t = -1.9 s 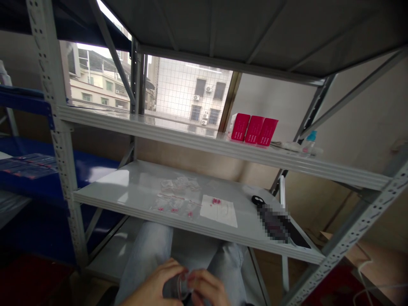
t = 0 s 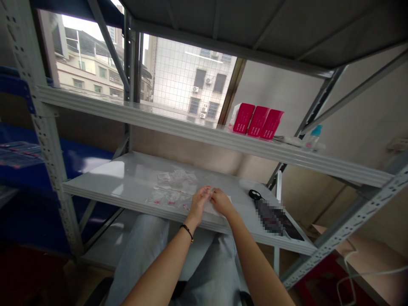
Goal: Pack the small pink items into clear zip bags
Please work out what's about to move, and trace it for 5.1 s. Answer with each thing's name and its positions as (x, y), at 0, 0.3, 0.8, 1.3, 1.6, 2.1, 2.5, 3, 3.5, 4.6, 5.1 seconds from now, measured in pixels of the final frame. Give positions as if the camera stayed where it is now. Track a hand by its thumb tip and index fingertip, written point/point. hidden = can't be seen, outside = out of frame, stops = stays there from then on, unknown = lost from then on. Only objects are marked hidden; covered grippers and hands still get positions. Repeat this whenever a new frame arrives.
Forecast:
clear zip bag: (207, 202) (207, 202) (206, 202) (207, 202) (208, 199) (208, 200) (209, 202) (209, 203) (211, 203) (189, 275) (183, 289)
small pink item: hidden hidden hidden hidden (211, 185) hidden hidden hidden hidden (188, 289) (180, 303)
left hand: (209, 192)/(211, 188) (207, 190)/(209, 188) (207, 190)/(209, 188) (207, 190)/(209, 188) (210, 191)/(212, 189) (209, 190)/(210, 187) (209, 190)/(211, 188) (209, 191)/(211, 189) (211, 192)/(213, 192) (186, 258)/(185, 267) (186, 268)/(183, 280)
right hand: (211, 197)/(208, 198) (214, 194)/(212, 196) (214, 194)/(212, 196) (213, 193)/(212, 196) (213, 184)/(211, 186) (220, 193)/(216, 191) (216, 194)/(213, 196) (217, 192)/(214, 194) (213, 187)/(210, 189) (196, 259)/(196, 266) (189, 272)/(188, 278)

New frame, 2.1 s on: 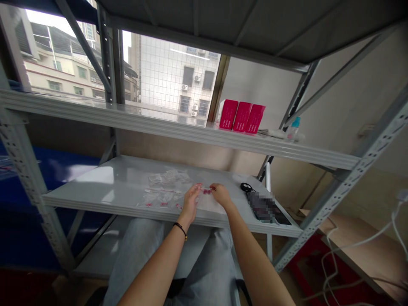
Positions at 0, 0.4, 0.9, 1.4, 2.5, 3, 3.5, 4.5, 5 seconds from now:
clear zip bag: (200, 197) (201, 198) (201, 199) (202, 199) (184, 272) (179, 285) (137, 244) (138, 194) (132, 196)
clear zip bag: hidden hidden hidden hidden hidden hidden (223, 238) (196, 263) (180, 279)
small pink item: hidden hidden hidden hidden (185, 285) (178, 299) (145, 258) (134, 216) (130, 200)
left hand: (200, 187)/(202, 184) (200, 187)/(202, 185) (201, 188)/(202, 185) (202, 188)/(205, 189) (180, 256)/(180, 265) (182, 266)/(179, 277) (141, 220)/(141, 225) (154, 175)/(155, 177) (177, 279)/(189, 270)
right hand: (213, 189)/(208, 188) (208, 190)/(206, 193) (209, 189)/(207, 191) (205, 183)/(202, 186) (191, 255)/(192, 262) (185, 269)/(184, 275) (221, 246)/(223, 255) unknown

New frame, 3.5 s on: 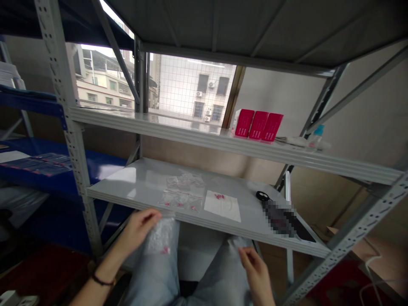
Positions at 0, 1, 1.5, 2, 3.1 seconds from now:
clear zip bag: (161, 236) (159, 193) (155, 195) stops
clear zip bag: (238, 245) (211, 265) (195, 277) (192, 288) (199, 199)
small pink item: (166, 251) (157, 212) (154, 198) stops
left hand: (163, 215)/(163, 221) (173, 177)/(174, 179) (192, 276)/(204, 270) outside/(207, 281) (203, 189)/(205, 186)

